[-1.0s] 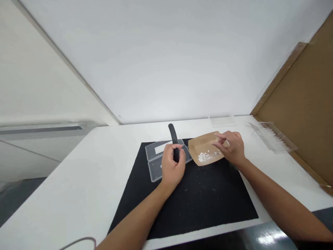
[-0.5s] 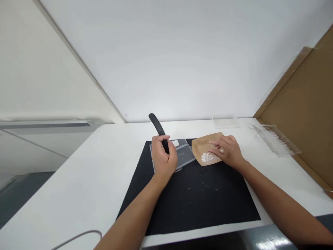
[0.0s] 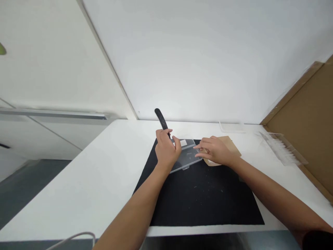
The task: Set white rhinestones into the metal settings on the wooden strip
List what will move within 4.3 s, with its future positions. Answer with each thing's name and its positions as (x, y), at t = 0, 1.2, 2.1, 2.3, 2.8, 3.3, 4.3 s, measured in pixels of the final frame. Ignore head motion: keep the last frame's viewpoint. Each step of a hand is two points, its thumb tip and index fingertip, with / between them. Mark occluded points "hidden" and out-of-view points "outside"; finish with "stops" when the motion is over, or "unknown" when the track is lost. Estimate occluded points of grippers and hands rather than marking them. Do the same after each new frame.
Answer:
black nail file: (164, 126) (167, 125) (167, 125) (167, 125) (167, 126) (183, 130) (205, 143)
left hand: (173, 138)/(171, 131) (175, 139)/(173, 132) (176, 139)/(173, 133) (176, 139)/(174, 133) (176, 139)/(174, 133) (187, 145)/(187, 139) (210, 158)/(212, 157)
right hand: (196, 157)/(195, 150) (192, 154)/(188, 155) (191, 157)/(187, 157) (192, 158)/(190, 160) (191, 156)/(193, 158) (198, 146)/(199, 151) (215, 156)/(213, 157)

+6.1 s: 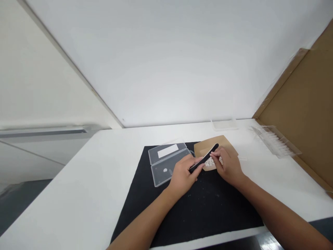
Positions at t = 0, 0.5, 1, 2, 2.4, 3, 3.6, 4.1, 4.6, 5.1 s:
tiny white piece: (211, 153) (212, 154) (208, 158) (212, 150) (207, 157) (210, 151) (210, 152) (209, 153) (209, 155) (220, 148)
right hand: (212, 156)/(213, 158) (212, 156)/(213, 159) (210, 157)/(212, 162) (212, 152)/(215, 157) (210, 154)/(213, 159) (211, 151)/(215, 156) (211, 153)/(214, 158) (212, 153)/(214, 158) (211, 155)/(214, 159) (221, 148)/(223, 155)

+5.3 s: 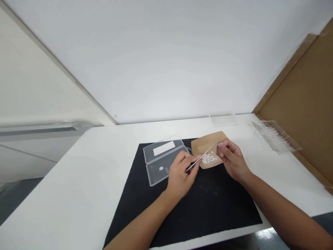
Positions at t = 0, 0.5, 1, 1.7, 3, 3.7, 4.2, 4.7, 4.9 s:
tiny white piece: (218, 144) (218, 145) (216, 148) (215, 148) (214, 151) (213, 149) (214, 150) (210, 152) (214, 148)
left hand: (199, 161)/(201, 157) (199, 160)/(200, 154) (198, 160)/(199, 156) (195, 162)/(200, 156) (192, 162)/(201, 156) (200, 165)/(204, 154) (198, 163)/(201, 157) (199, 161)/(200, 164) (199, 161)/(201, 162)
right hand: (221, 144)/(223, 152) (220, 144)/(223, 153) (216, 148)/(219, 153) (216, 148)/(220, 153) (215, 151)/(218, 155) (215, 150)/(219, 156) (215, 151)/(219, 155) (212, 152)/(216, 158) (215, 149)/(218, 153)

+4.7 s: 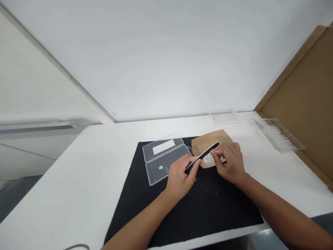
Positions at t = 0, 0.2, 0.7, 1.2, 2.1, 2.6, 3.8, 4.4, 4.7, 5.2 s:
black nail file: (202, 156) (202, 156) (200, 156) (201, 156) (201, 154) (201, 155) (200, 153) (201, 154) (198, 152) (196, 152)
tiny white piece: (211, 151) (215, 147) (208, 152) (208, 152) (207, 150) (213, 146) (214, 144) (219, 141) hidden hidden
left hand: (199, 161)/(201, 163) (199, 161)/(201, 162) (200, 161)/(204, 158) (200, 161)/(205, 157) (200, 159)/(203, 157) (199, 159)/(203, 157) (197, 159)/(199, 158) (198, 160)/(200, 159) (195, 157)/(196, 157) (194, 157)/(193, 150)
right hand: (213, 151)/(218, 157) (216, 148)/(220, 153) (211, 150)/(216, 157) (212, 150)/(216, 157) (209, 152)/(214, 157) (213, 147)/(217, 153) (216, 144)/(219, 150) (220, 142)/(224, 148) (232, 135)/(231, 141) (239, 132)/(238, 137)

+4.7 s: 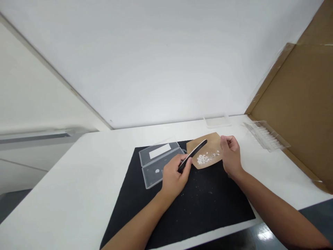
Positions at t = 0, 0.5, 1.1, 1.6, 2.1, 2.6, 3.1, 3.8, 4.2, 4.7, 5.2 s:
black nail file: (192, 154) (191, 154) (195, 156) (186, 149) (185, 146) (197, 155) (199, 156) (206, 162) (204, 158) stops
left hand: (189, 159)/(190, 159) (189, 159)/(187, 153) (192, 161)/(193, 155) (186, 154)/(185, 148) (183, 155)/(188, 153) (192, 171)/(199, 167) (193, 173)/(199, 167) (197, 169)/(202, 162) (196, 167)/(198, 162) (195, 165)/(195, 166) (196, 166)/(195, 169)
right hand: (223, 137)/(222, 142) (228, 133)/(228, 138) (207, 154)/(213, 159) (254, 135)/(255, 144) unknown

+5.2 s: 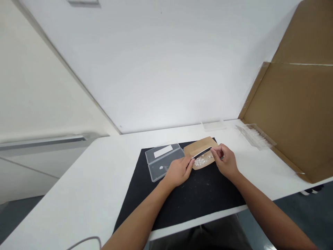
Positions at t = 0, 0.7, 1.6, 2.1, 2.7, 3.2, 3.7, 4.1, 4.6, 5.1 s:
tiny white piece: (211, 149) (210, 150) (206, 153) (210, 148) (207, 150) (210, 149) (208, 149) (207, 150) (204, 153) (204, 153)
right hand: (212, 149)/(216, 155) (210, 150)/(212, 155) (209, 152)/(209, 155) (210, 150)/(210, 153) (208, 151)/(209, 153) (211, 150)/(211, 151) (209, 150)/(210, 152) (208, 151)/(209, 154) stops

